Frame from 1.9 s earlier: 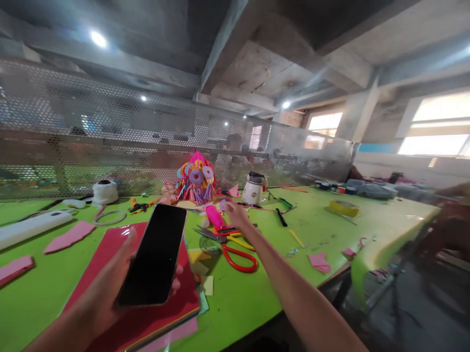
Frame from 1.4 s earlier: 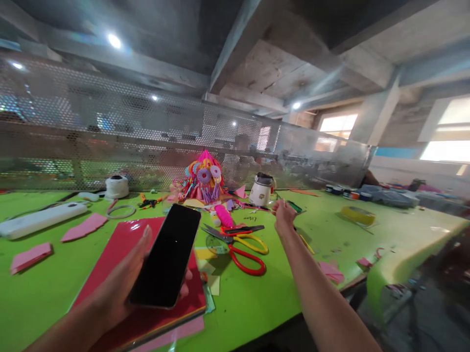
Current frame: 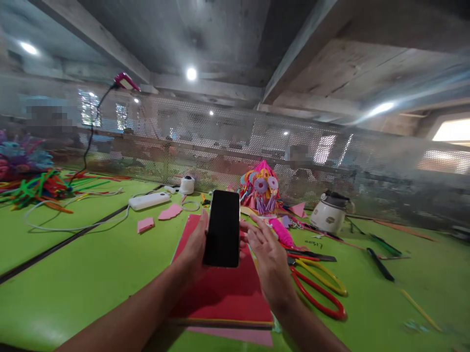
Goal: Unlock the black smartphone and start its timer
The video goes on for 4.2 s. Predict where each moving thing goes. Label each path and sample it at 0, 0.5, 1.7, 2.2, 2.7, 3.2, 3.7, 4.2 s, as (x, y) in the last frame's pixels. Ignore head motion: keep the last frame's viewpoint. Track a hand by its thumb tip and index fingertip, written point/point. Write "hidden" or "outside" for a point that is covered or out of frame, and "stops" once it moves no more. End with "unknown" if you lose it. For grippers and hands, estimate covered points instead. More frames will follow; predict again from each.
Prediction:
right hand: (250, 232)/(249, 215) (231, 267)/(221, 240) (234, 251)/(231, 225) (239, 251)/(235, 231) (236, 252)/(232, 231) (235, 251)/(232, 228) (231, 251)/(230, 224) (231, 258)/(226, 235)

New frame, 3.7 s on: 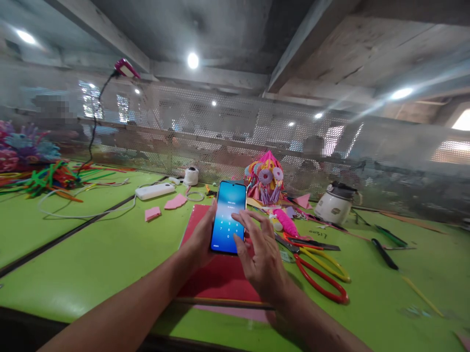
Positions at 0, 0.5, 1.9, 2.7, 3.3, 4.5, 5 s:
right hand: (238, 238)/(237, 212) (239, 245)/(234, 222) (248, 237)/(241, 224) (248, 239)/(243, 225) (250, 232)/(246, 223) (252, 226)/(254, 202) (239, 225)/(244, 199)

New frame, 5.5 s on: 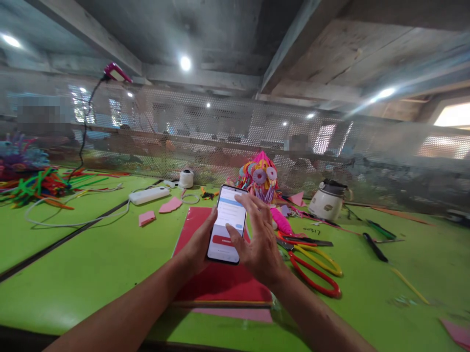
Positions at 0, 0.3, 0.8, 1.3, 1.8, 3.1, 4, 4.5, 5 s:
left hand: (218, 210)/(237, 214) (215, 207)/(236, 212) (211, 204)/(233, 208) (208, 205)/(235, 214) (209, 204)/(237, 215) (210, 205)/(236, 214) (216, 209)/(234, 214) (221, 213)/(232, 215) (216, 212)/(225, 211)
right hand: (230, 226)/(238, 199) (242, 226)/(245, 205) (242, 230)/(236, 214) (250, 221)/(248, 214) (238, 221)/(234, 236) (236, 223)/(233, 239) (237, 223)/(231, 231) (243, 221)/(236, 228) (241, 220)/(232, 222)

